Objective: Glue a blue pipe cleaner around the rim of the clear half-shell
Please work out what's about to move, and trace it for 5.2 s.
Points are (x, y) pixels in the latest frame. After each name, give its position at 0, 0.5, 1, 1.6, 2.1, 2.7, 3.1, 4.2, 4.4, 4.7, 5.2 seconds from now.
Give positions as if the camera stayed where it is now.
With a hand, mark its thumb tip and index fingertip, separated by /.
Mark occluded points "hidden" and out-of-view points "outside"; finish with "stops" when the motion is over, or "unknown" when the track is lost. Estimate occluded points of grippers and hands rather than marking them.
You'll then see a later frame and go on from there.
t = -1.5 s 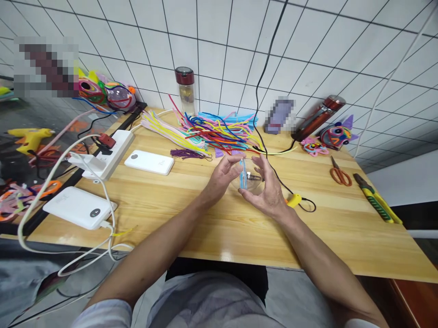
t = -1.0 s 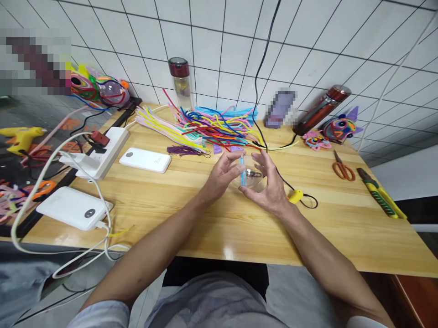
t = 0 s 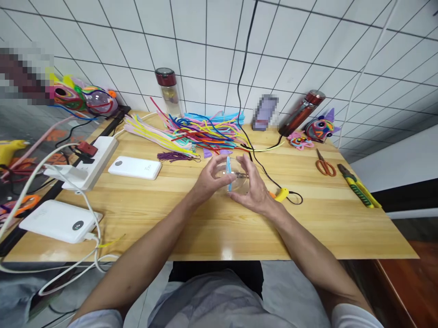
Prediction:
clear plastic shell with blue pipe cleaner: (231, 175) (225, 168) (224, 163) (235, 172) (236, 176) (226, 173) (223, 176) stops
yellow hot glue gun: (279, 197) (279, 197) (279, 197) (279, 197) (279, 197) (279, 197) (263, 201) (247, 170) (244, 170) (239, 173) (237, 176)
left hand: (236, 175)/(230, 155) (232, 173)/(222, 152) (232, 176)/(220, 148) (235, 187)/(229, 153) (234, 188)/(237, 158) (229, 176)/(226, 159) (225, 179)/(224, 164) (224, 170)/(231, 164) stops
right hand: (226, 192)/(245, 150) (247, 165)/(246, 154) (245, 173)/(245, 157) (241, 187)/(247, 154) (244, 193)/(248, 157) (263, 180)/(255, 168) (278, 199)/(262, 193) (260, 186)/(257, 184) (258, 185)/(260, 188) (255, 188)/(256, 189) (253, 191)/(253, 190)

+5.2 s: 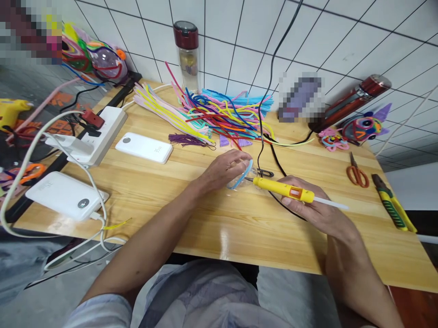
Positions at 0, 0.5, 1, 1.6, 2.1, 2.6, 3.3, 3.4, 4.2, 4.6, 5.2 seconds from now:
yellow hot glue gun: (283, 190) (287, 189) (289, 188) (292, 188) (294, 185) (290, 189) (283, 193) stops
right hand: (279, 197)/(276, 195) (282, 196)/(278, 193) (283, 195)/(283, 197) (285, 194)/(282, 193) (287, 194)/(282, 193) (283, 196)/(284, 197) (279, 200)/(279, 200) (279, 201)/(280, 201) (281, 201)/(284, 203) stops

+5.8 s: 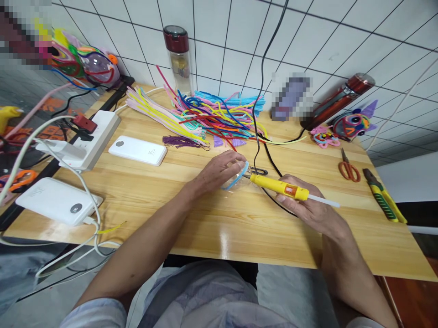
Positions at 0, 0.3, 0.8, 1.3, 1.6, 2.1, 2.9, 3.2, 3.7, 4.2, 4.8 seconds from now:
yellow hot glue gun: (279, 187) (279, 187) (279, 187) (281, 184) (282, 182) (284, 179) (283, 177) (284, 176) (285, 175) (285, 175) (281, 176)
left hand: (243, 163)/(245, 166) (242, 164)/(245, 166) (243, 164)/(246, 166) (243, 165)/(246, 166) (244, 166)/(246, 166) (245, 168)/(248, 165) (245, 169)/(248, 167) (243, 168)/(249, 167) (239, 164)/(246, 164) (234, 155)/(239, 156) (236, 151)/(235, 151)
right hand: (275, 194)/(281, 198) (276, 194)/(282, 198) (276, 194)/(283, 198) (277, 191)/(284, 196) (278, 189)/(286, 194) (280, 186)/(288, 191) (281, 184)/(288, 190) (283, 183)/(287, 190) (284, 183)/(284, 189) (284, 183)/(287, 191) (281, 185)/(281, 191)

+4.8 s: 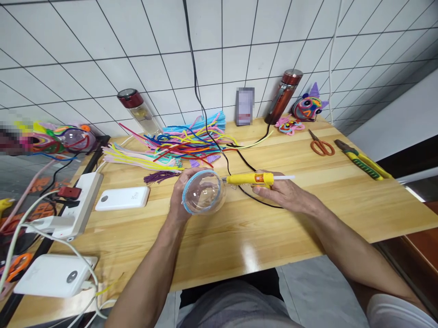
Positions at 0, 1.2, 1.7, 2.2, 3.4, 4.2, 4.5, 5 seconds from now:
clear plastic shell with blue pipe cleaner: (204, 192) (188, 182) (177, 178) (181, 176) (209, 192) (214, 191) stops
yellow hot glue gun: (251, 179) (287, 132) (241, 179) (233, 198) (225, 212) stops
left hand: (198, 173)/(202, 171) (172, 163)/(187, 166) (161, 162)/(175, 163) (164, 165)/(175, 162) (191, 193)/(199, 176) (201, 191)/(206, 176) (204, 194)/(205, 175) (210, 202)/(205, 173)
right hand: (250, 187)/(256, 192) (284, 146)/(280, 139) (252, 178)/(241, 172) (244, 196)/(227, 192) (211, 203)/(215, 167) (215, 198)/(219, 167) (216, 196)/(219, 166) (217, 192)/(218, 168)

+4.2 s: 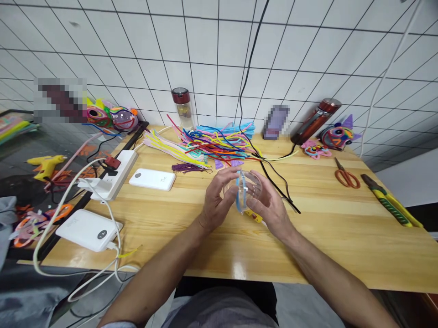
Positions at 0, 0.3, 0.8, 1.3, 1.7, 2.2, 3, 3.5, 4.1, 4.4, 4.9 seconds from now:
clear plastic shell with blue pipe cleaner: (244, 191) (244, 190) (245, 188) (247, 188) (248, 189) (248, 189) (249, 183) (251, 182) (246, 185) stops
left hand: (234, 189)/(242, 176) (237, 192)/(242, 175) (241, 200)/(242, 174) (246, 205)/(245, 173) (247, 208)/(246, 172) (249, 211)/(246, 171) (222, 176)/(227, 161) (218, 165)/(215, 172) (225, 166)/(221, 172) stops
right hand: (247, 198)/(248, 172) (249, 196)/(249, 171) (251, 192)/(248, 172) (251, 188)/(248, 173) (253, 186)/(247, 172) (256, 184)/(246, 173) (252, 187)/(254, 169) (251, 189)/(256, 168) (248, 192)/(253, 169) stops

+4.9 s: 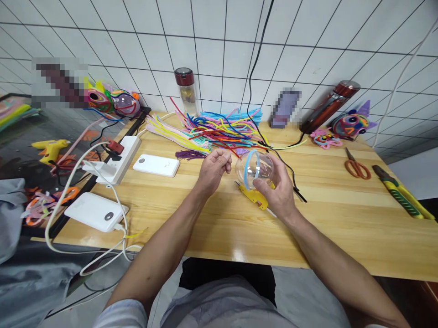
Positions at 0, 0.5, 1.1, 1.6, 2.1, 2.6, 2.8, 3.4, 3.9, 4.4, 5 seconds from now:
clear plastic shell with blue pipe cleaner: (254, 170) (252, 171) (247, 168) (245, 164) (245, 166) (244, 166) (244, 167) (244, 168) (228, 160) (233, 164) (233, 165)
left hand: (234, 152)/(227, 158) (235, 153)/(230, 157) (226, 155)/(222, 156) (219, 152)/(220, 148) (234, 152)/(239, 149) (229, 156)/(236, 149) (230, 159)/(234, 148) (236, 155)/(235, 150) (220, 143)/(226, 148) (224, 146)/(230, 152) (225, 146)/(230, 152)
right hand: (252, 178)/(263, 154) (248, 182)/(262, 154) (241, 179)/(255, 152) (238, 175)/(251, 147) (236, 183)/(256, 149) (235, 187)/(254, 150) (235, 188)/(253, 149) (235, 186)/(254, 149) (287, 151)/(282, 155) (297, 167)/(299, 169) (295, 173)/(297, 172)

